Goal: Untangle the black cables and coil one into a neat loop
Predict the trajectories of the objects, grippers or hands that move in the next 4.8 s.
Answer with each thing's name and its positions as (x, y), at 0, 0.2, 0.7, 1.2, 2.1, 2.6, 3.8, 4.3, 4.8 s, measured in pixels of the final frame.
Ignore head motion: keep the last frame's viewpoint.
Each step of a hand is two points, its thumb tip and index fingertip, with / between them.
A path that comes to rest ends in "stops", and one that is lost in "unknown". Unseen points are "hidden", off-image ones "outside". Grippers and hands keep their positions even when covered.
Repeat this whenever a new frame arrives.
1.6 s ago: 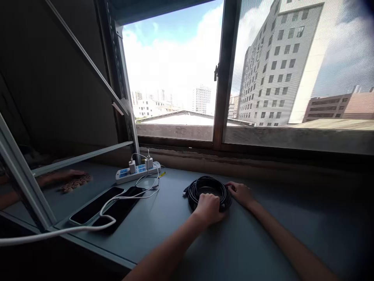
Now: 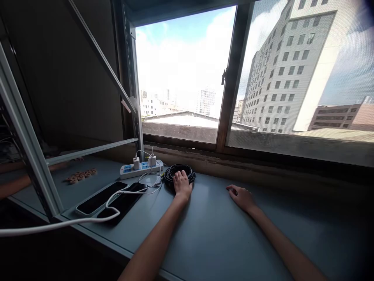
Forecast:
black HDMI cable: (179, 176) (179, 175) (180, 175) (179, 176) (189, 159) (193, 177) (201, 130) (209, 132) (209, 137)
black HDMI cable: (179, 176) hidden hidden hidden (199, 181) (200, 185) (233, 185) (241, 199) (247, 198)
left hand: (190, 181)/(185, 175) (191, 178)/(188, 176) (189, 179)/(188, 177) (187, 174)/(188, 173) (186, 169)/(187, 167) (203, 194)/(198, 189) (201, 114)/(201, 122) (213, 119)/(212, 126) (209, 122)/(209, 128)
right hand: (231, 191)/(227, 189) (231, 191)/(227, 190) (231, 191)/(227, 190) (231, 191)/(227, 190) (230, 190)/(226, 189) (231, 189)/(226, 188) (196, 152)/(203, 166) (197, 150)/(206, 162) (219, 138)/(214, 149)

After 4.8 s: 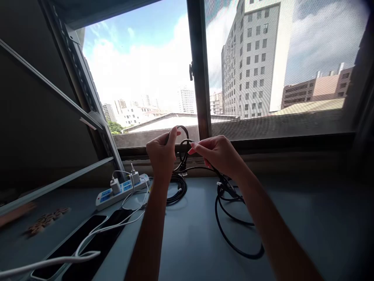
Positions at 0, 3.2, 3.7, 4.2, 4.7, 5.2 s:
black HDMI cable: (182, 144) hidden (148, 142) (189, 161) (196, 165) (157, 142)
black HDMI cable: (235, 211) (202, 192) (207, 196) (211, 192) (215, 190) (219, 193)
right hand: (192, 145)/(191, 156) (212, 169)/(213, 171) (242, 122)/(240, 123) unknown

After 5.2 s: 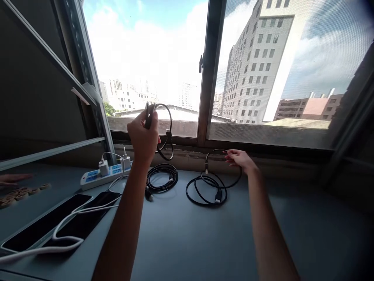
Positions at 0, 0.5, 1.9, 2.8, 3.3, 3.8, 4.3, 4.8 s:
black HDMI cable: (159, 127) (159, 119) (140, 127) (158, 121) (164, 134) (184, 185) (199, 222) (201, 225)
black HDMI cable: (209, 187) (204, 192) (199, 178) (163, 182) (164, 178) stops
left hand: (158, 113)/(162, 112) (153, 104)/(155, 100) (128, 112)/(139, 119) (159, 118)/(162, 112) (203, 130)/(189, 105) unknown
right hand: (226, 153)/(225, 154) (209, 178)/(211, 179) (200, 162)/(191, 161) (170, 178)/(176, 175) (200, 155)/(200, 154) (259, 255)/(264, 272) (269, 254)/(271, 271) (284, 255)/(281, 269)

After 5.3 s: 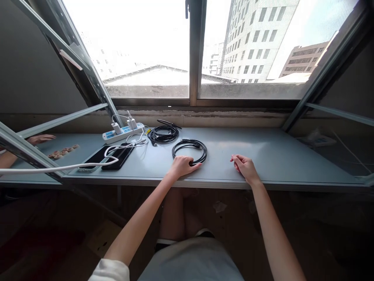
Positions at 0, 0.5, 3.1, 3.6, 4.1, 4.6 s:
black HDMI cable: (190, 151) (189, 152) hidden hidden (189, 135) (192, 76)

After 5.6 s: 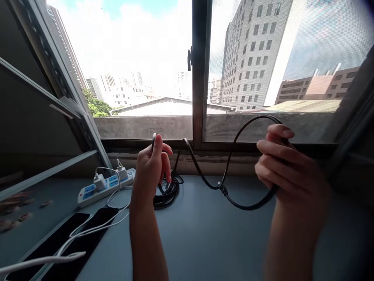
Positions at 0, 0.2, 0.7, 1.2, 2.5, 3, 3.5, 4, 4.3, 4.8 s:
black HDMI cable: (219, 176) (211, 167) (200, 163) (215, 148) (216, 160) (211, 154) (234, 158) (230, 142) (218, 140) (224, 154)
left hand: (162, 134)/(170, 156) (148, 131)/(153, 168) (187, 134)/(185, 176) (175, 133)/(188, 168) (195, 142)/(196, 153) (192, 143)/(182, 165) (204, 143)/(202, 159) (217, 147)/(219, 160) (211, 142)/(211, 153) (197, 138)/(199, 147)
right hand: (270, 139)/(255, 130) (263, 139)/(253, 121) (198, 160)/(187, 154) (217, 138)/(205, 134) (222, 146)/(219, 141) (219, 139)/(222, 158) (249, 141)/(273, 168) (246, 131)/(243, 155) (233, 137)/(230, 156) (240, 146)/(246, 130)

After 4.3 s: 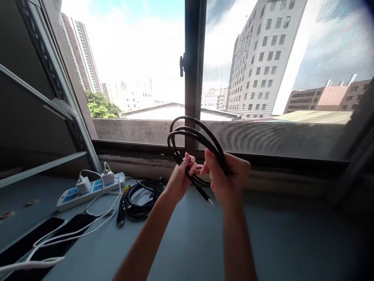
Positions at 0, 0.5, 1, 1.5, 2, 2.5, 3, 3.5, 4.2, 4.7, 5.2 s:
black HDMI cable: (196, 152) (201, 170) (206, 195) (222, 180) (210, 169) (185, 157) (178, 174) (184, 187) (193, 174) (181, 195) (185, 191)
left hand: (192, 153)/(193, 165) (174, 149)/(176, 158) (178, 152)/(182, 163) (196, 174)/(196, 197) (189, 172)/(192, 205) (162, 150)/(172, 161) (151, 150)/(160, 172) (153, 151)/(160, 185) (128, 145)/(157, 163) (155, 150)/(169, 182) (175, 166)/(179, 165)
right hand: (204, 153)/(201, 175) (216, 163)/(229, 143) (203, 182)/(226, 211) (222, 177)/(247, 241) (213, 178)/(233, 227) (203, 152)/(216, 176) (199, 150)/(205, 168) (206, 156)/(222, 177) (223, 149)/(222, 164) (197, 160)/(202, 163) (189, 162)/(199, 152)

